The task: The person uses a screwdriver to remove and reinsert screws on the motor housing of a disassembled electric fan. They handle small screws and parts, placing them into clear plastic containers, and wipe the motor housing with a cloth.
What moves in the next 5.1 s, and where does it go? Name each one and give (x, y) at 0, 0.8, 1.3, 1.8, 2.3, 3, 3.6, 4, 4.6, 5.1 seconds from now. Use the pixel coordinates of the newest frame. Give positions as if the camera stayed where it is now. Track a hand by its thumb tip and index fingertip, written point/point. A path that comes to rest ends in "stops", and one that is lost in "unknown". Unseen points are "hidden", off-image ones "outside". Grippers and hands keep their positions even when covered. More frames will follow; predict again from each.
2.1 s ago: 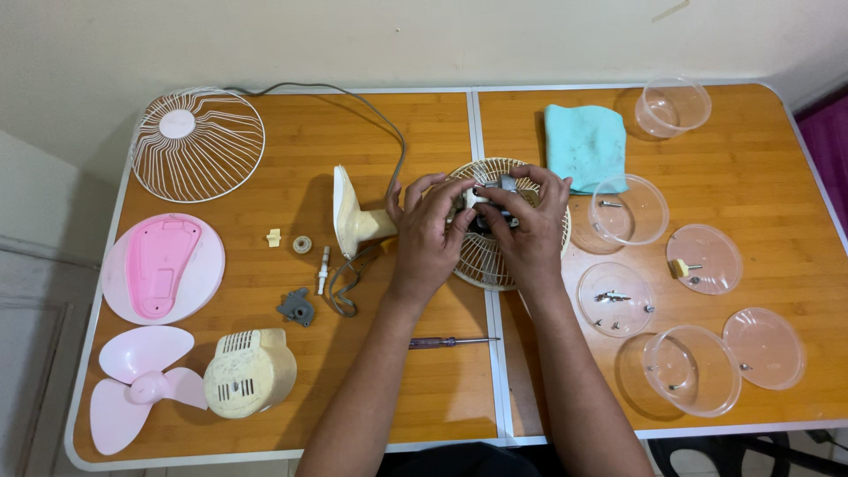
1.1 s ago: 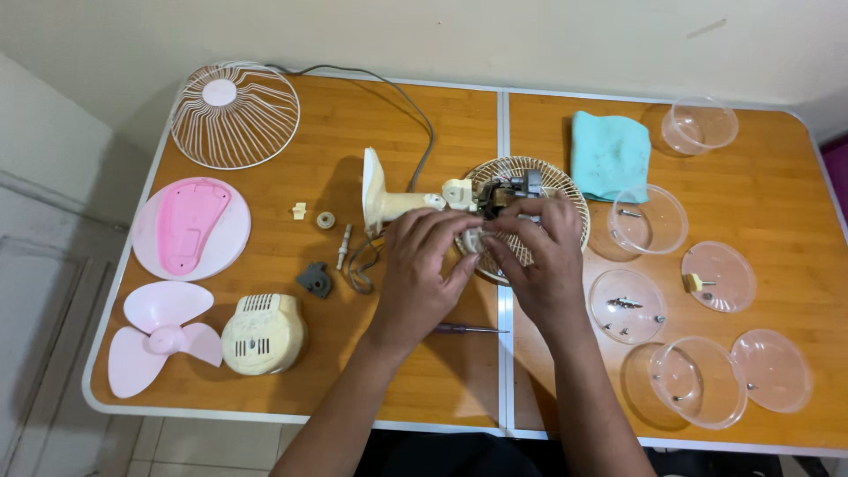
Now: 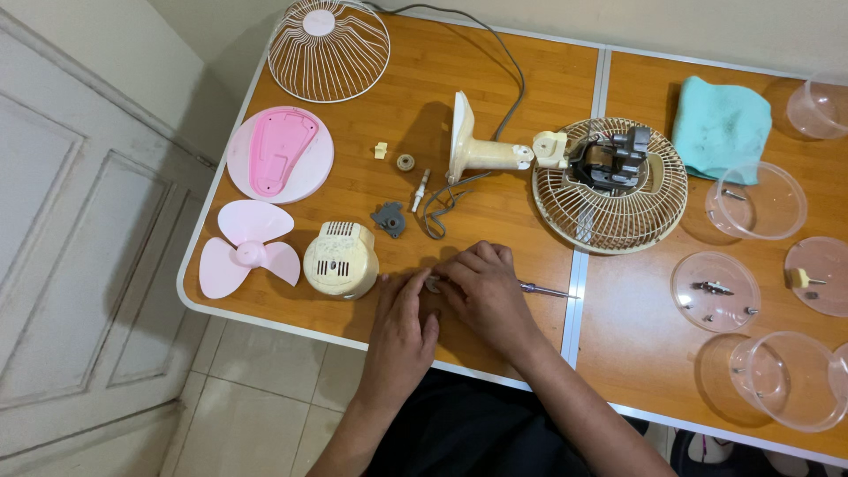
cream plastic fan stand: (474, 147) (474, 147) (472, 144) (491, 105) (504, 67) (516, 69) (516, 67) (515, 75) (515, 72) (519, 64)
grey power cord: (437, 212) hidden hidden hidden (415, 142) (420, 118) (423, 102) (420, 104) (416, 109) (430, 96)
left hand: (435, 314)/(424, 269) (462, 195)/(448, 166) (468, 135)/(457, 147) (476, 110)/(476, 109) (513, 93)/(505, 87) (477, 83)/(482, 69) (483, 73)/(485, 59) (479, 90)/(480, 74) (478, 107)/(471, 82) (496, 116)/(472, 60)
right hand: (440, 289)/(437, 272) (543, 201)/(547, 178) (514, 170)/(515, 144) (516, 144)/(524, 115) (520, 138)/(529, 117) (526, 126)/(538, 105) (527, 130)/(531, 101) (532, 129)/(531, 99) (535, 130)/(525, 95) (540, 129)/(531, 89)

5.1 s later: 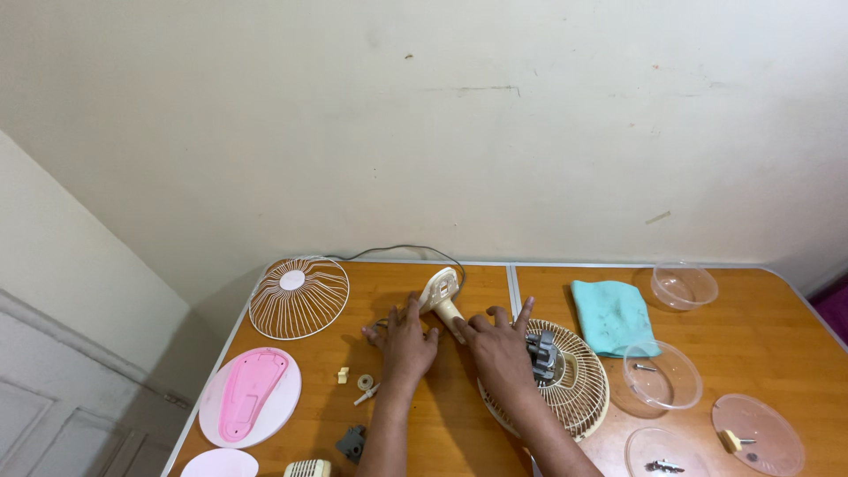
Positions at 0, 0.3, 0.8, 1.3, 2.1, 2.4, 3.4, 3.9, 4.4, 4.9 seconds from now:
cream plastic fan stand: (443, 297) (443, 294) (440, 296) (434, 305) (434, 319) stops
white plastic shaft: (366, 395) (366, 395) (366, 395) (366, 395) (368, 399) (375, 393) (384, 391) (384, 395) (396, 396) (396, 396)
left hand: (435, 331)/(411, 293) (446, 335)/(412, 288) (448, 343)/(410, 288) (437, 347)/(401, 301) (390, 434)/(366, 400) (405, 438)/(385, 408) (403, 435)/(385, 401) (403, 435)/(384, 398) (407, 434)/(388, 395) (460, 446)/(442, 392)
right hand: (468, 343)/(455, 314) (463, 338)/(468, 331) (465, 349)/(458, 317) (458, 350)/(453, 329) (386, 413)/(377, 391) (396, 410)/(384, 388) (401, 414)/(388, 390) (403, 413)/(394, 379) (406, 417)/(397, 381) (491, 449)/(481, 407)

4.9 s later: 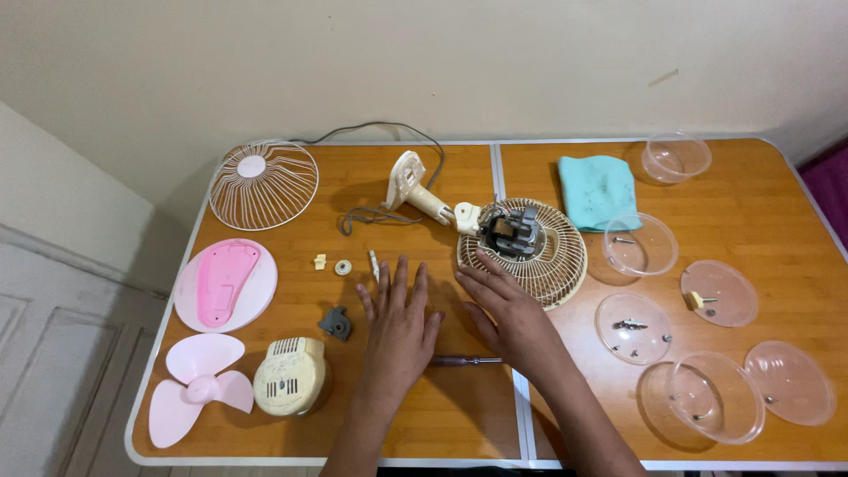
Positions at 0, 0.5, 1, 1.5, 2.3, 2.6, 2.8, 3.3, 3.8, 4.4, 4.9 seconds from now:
purple-handled screwdriver: (469, 360) (469, 360) (469, 360) (469, 360) (476, 371) (476, 365) (478, 355) (491, 324) (509, 313) (517, 304) (542, 260)
left hand: (439, 313)/(420, 266) (507, 314)/(477, 267) (497, 296)/(477, 252) (494, 297)/(478, 253) (469, 371)/(471, 346) (470, 361)/(470, 351) (470, 350)/(472, 344) (481, 319)/(485, 308) (511, 320)/(502, 302) (507, 298)/(502, 297) (527, 283)/(539, 242)
right hand: (468, 312)/(457, 275) (568, 260)/(579, 227) (511, 242)/(548, 198) (513, 236)/(536, 200) (514, 362)/(508, 336) (503, 370)/(499, 346) (502, 368)/(500, 346) (517, 339)/(517, 321) (522, 311)/(521, 291) (532, 311)/(537, 289) (566, 267)/(574, 250)

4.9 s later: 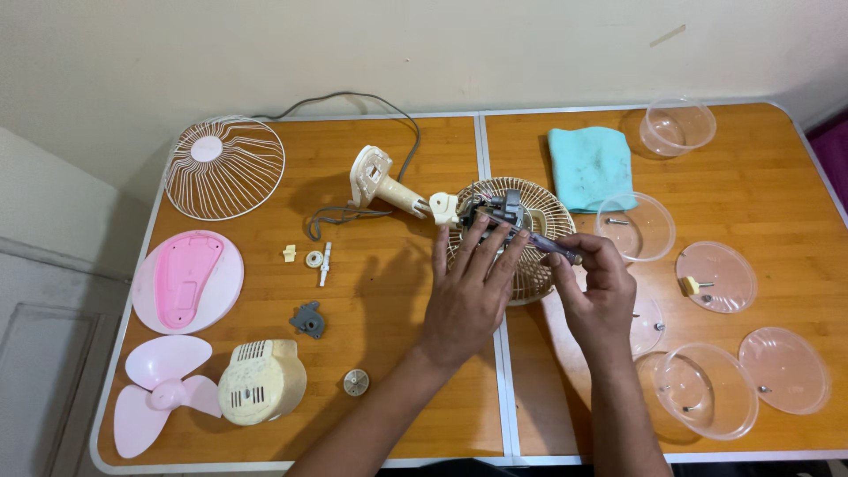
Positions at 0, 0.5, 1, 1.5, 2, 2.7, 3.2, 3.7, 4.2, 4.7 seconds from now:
purple-handled screwdriver: (530, 237) (514, 237) (518, 236) (523, 233) (518, 236) (517, 242) (501, 304) (477, 354) stops
left hand: (511, 277)/(524, 234) (483, 284)/(509, 236) (489, 289)/(514, 238) (458, 242)/(449, 213) (457, 233)/(460, 211) (467, 227)/(463, 213) (464, 306)/(465, 293) (446, 358)/(448, 347) (445, 362)/(448, 349) (452, 273)/(434, 248)
right hand: (554, 258)/(563, 238) (542, 252)/(547, 233) (548, 251)/(553, 234) (560, 249)/(562, 234) (556, 248)/(556, 234) (553, 253)/(553, 239) (527, 311)/(527, 294) (500, 360)/(504, 336) (498, 361)/(499, 340) (530, 274)/(545, 239)

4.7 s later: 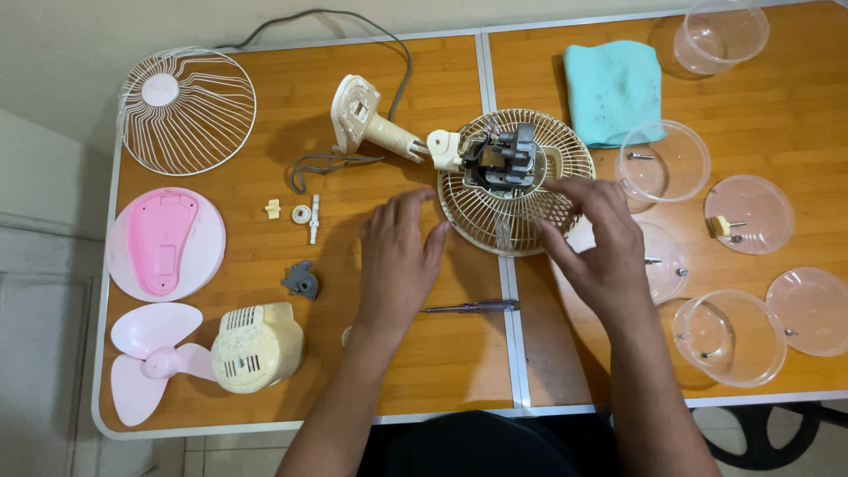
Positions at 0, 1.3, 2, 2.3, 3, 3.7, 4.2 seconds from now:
left hand: (447, 225)/(426, 196) (449, 165)/(425, 142) (447, 164)/(427, 140) (448, 165)/(426, 142) (455, 165)/(441, 131) (457, 172)/(452, 130) (452, 173)/(449, 130)
right hand: (536, 224)/(555, 183) (484, 197)/(522, 108) (484, 198)/(525, 112) (485, 198)/(525, 114) (488, 203)/(522, 121) (488, 202)/(519, 125) (485, 199)/(516, 128)

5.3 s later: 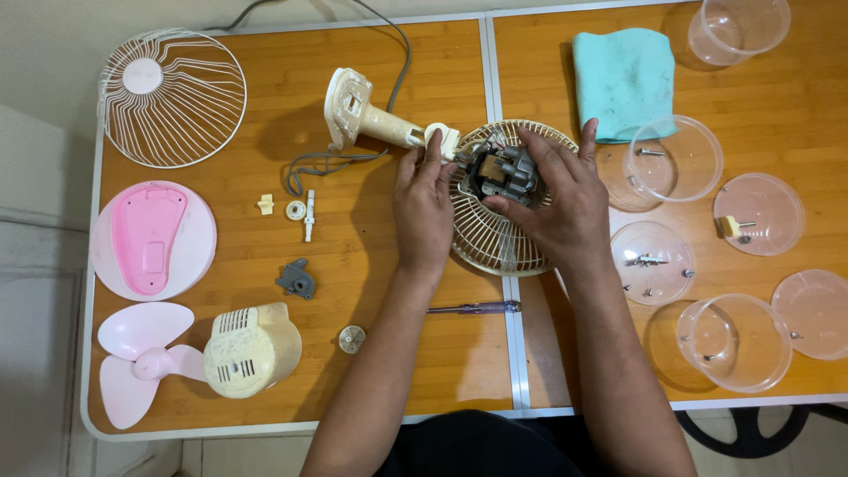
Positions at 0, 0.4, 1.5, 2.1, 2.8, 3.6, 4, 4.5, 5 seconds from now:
fan motor with cream rear grille: (511, 186) (511, 185) (512, 186) (515, 178) (518, 158) (520, 151) (517, 153) stops
left hand: (444, 174)/(439, 134) (441, 173)/(437, 131) (438, 166)/(437, 128) (431, 160)/(426, 128) (438, 171)/(431, 148) (450, 168)/(440, 143) (440, 172)/(436, 135) (444, 175)/(434, 131) (438, 171)/(426, 128)
right hand: (484, 204)/(520, 131) (486, 205)/(519, 130) (485, 205)/(523, 132) (490, 195)/(530, 129) (490, 168)/(538, 107) (496, 165)/(536, 100) (498, 167)/(538, 99) (499, 167)/(541, 104) (524, 175)/(551, 121)

